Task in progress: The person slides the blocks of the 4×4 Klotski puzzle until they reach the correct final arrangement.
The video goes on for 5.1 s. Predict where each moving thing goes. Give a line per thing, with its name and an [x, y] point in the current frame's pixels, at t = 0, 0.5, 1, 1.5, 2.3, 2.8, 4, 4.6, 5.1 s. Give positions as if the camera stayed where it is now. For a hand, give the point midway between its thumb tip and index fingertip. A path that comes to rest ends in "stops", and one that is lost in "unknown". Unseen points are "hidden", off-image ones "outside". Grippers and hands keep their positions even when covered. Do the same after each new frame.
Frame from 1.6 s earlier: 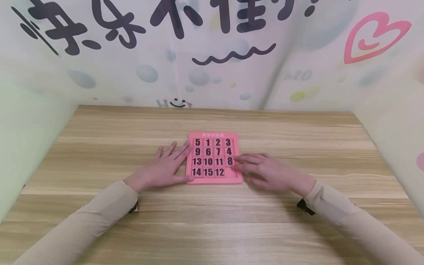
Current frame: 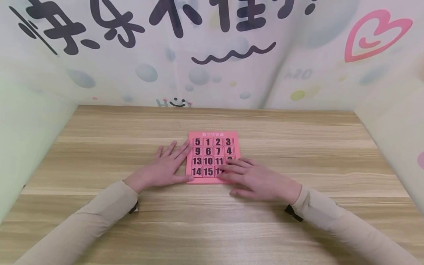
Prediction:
pink number 12 tile: [220, 172] [225, 172] [230, 172] [230, 172] [230, 172] [230, 172] [230, 172] hidden hidden
pink number 15 tile: [208, 172] [208, 172] [208, 172] [208, 172] [208, 172] [208, 172] [219, 172] hidden hidden
right hand: [224, 184] [228, 184] [233, 184] [233, 182] unknown

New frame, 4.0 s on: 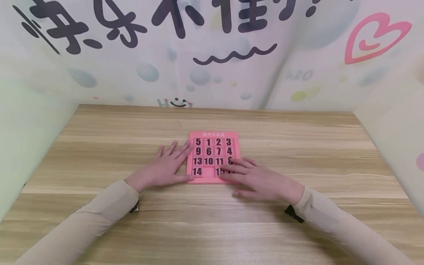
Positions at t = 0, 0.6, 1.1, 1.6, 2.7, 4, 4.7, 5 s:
pink number 14 tile: [197, 172] [197, 172] [197, 172] [197, 171] [206, 172] [209, 172] stops

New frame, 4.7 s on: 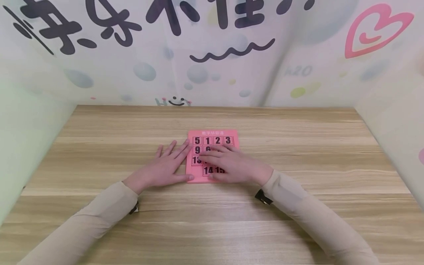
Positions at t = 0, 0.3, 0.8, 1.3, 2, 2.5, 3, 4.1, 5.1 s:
pink number 13 tile: [197, 160] [197, 162] [196, 163] [197, 166] [197, 171] stops
pink number 9 tile: [197, 150] [197, 150] [197, 150] [197, 150] [197, 150] [197, 150] [197, 150] [197, 156] [197, 160]

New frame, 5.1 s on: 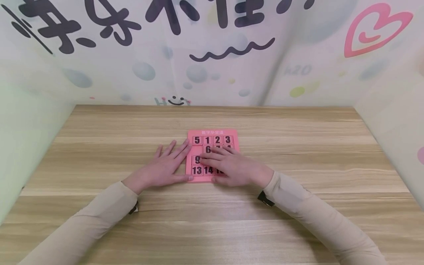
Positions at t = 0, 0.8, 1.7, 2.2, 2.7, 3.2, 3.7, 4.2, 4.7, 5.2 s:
pink number 5 tile: [197, 140] [197, 140] [197, 140] [197, 140] [197, 140] [197, 144] [197, 149] stops
right hand: [205, 170] [207, 163] [204, 147] [203, 144] [202, 146] [202, 149] [203, 154] [203, 156] [206, 152] [211, 147]

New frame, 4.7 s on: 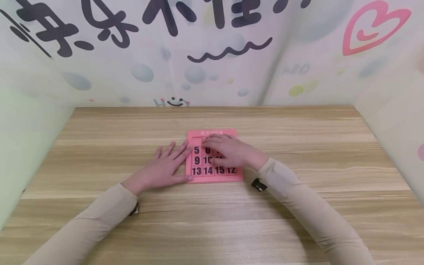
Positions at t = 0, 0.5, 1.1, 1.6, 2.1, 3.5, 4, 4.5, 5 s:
pink number 1 tile: hidden [207, 141] [207, 141] [201, 141] [197, 141] stops
right hand: [205, 152] [210, 147] [212, 150] [207, 150] [203, 151] [221, 146] [223, 148] [220, 149] [217, 149]

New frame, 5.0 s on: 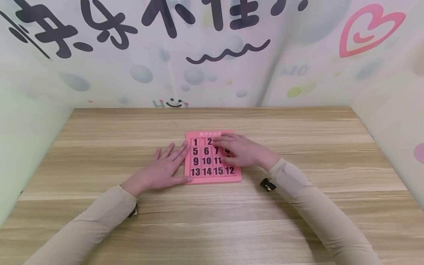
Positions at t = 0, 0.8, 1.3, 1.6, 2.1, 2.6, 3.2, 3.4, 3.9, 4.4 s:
pink number 3 tile: hidden hidden hidden hidden [226, 141] [224, 141] [215, 141] stops
right hand: [216, 150] [212, 151] [220, 149] [226, 149] [232, 146] [230, 149] [221, 149] [222, 149] [222, 148] [227, 150]

